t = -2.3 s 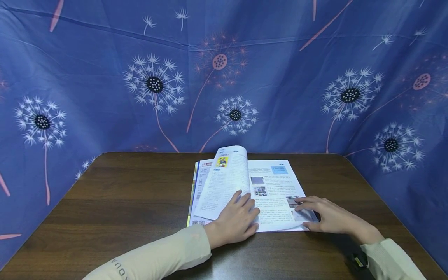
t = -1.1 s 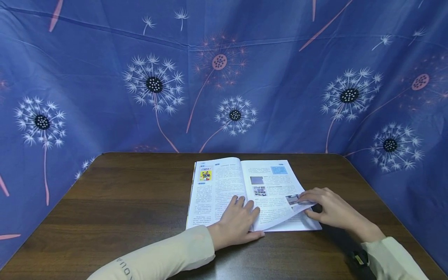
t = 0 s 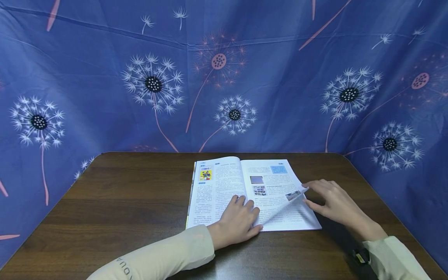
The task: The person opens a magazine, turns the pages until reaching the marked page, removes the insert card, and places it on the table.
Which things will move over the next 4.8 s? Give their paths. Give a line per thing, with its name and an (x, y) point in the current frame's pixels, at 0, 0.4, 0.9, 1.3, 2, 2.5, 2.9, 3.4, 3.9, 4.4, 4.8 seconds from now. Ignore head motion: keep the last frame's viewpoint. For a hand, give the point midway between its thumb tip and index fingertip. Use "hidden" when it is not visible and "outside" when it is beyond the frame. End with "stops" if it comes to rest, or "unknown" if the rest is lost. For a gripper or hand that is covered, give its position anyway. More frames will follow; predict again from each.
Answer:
left hand: (263, 223) (263, 220) (264, 215) (266, 210) (268, 211) (267, 214) (266, 217) (265, 218) (265, 221) stops
right hand: (311, 196) (312, 192) (307, 202) (305, 211) (304, 217) (305, 221) (305, 222) (305, 222) (306, 221) (308, 217) (309, 213)

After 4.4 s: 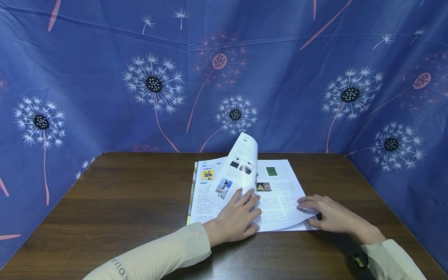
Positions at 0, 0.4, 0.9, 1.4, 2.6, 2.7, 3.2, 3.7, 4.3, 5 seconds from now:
left hand: (264, 222) (263, 223) (264, 224) (265, 224) (264, 222) (263, 222) (265, 216) (265, 210) (269, 212) (266, 216)
right hand: (308, 218) (309, 213) (309, 209) (308, 206) (313, 190) (313, 190) (309, 199) (304, 208) (303, 217) (304, 222)

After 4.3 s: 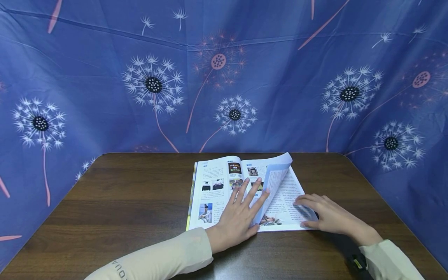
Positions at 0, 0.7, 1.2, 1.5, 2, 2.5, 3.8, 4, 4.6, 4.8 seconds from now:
left hand: (269, 211) (266, 216) (265, 218) stops
right hand: (303, 217) (304, 221) (304, 222) (305, 222) (306, 222) (306, 221) (309, 207) (309, 206) stops

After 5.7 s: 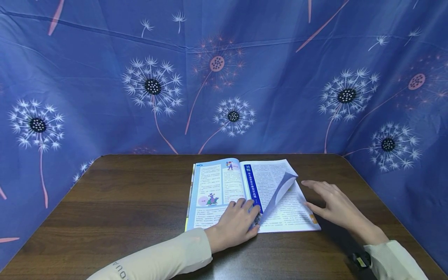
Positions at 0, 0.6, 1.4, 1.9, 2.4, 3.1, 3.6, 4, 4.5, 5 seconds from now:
left hand: (264, 220) (263, 211) (265, 214) (266, 219) (264, 223) stops
right hand: (311, 195) (303, 211) (302, 220) (303, 223) (303, 224) (304, 224) (306, 223) (306, 220) (307, 217) (308, 211)

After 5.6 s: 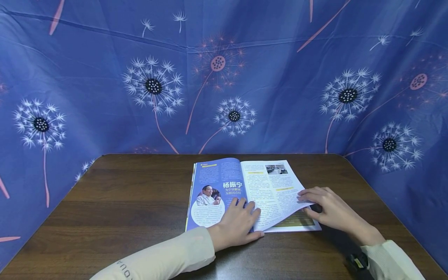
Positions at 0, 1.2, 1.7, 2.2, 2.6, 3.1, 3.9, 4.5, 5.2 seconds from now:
left hand: (264, 226) (265, 220) (264, 214) (263, 209) (266, 212) (265, 216) (262, 222) stops
right hand: (308, 207) (309, 192) (305, 202) (302, 212) (302, 218) (302, 220) (303, 222) (304, 222) (306, 219)

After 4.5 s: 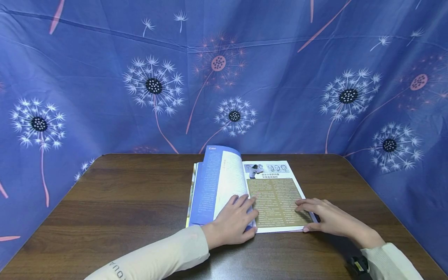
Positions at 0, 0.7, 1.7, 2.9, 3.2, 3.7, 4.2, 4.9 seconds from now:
left hand: (261, 223) (263, 224) (265, 224) (264, 219) (265, 215) (264, 211) (266, 212) (267, 217)
right hand: (304, 223) (307, 219) (306, 208) (312, 193) (311, 197) (304, 209) (304, 216) (305, 221)

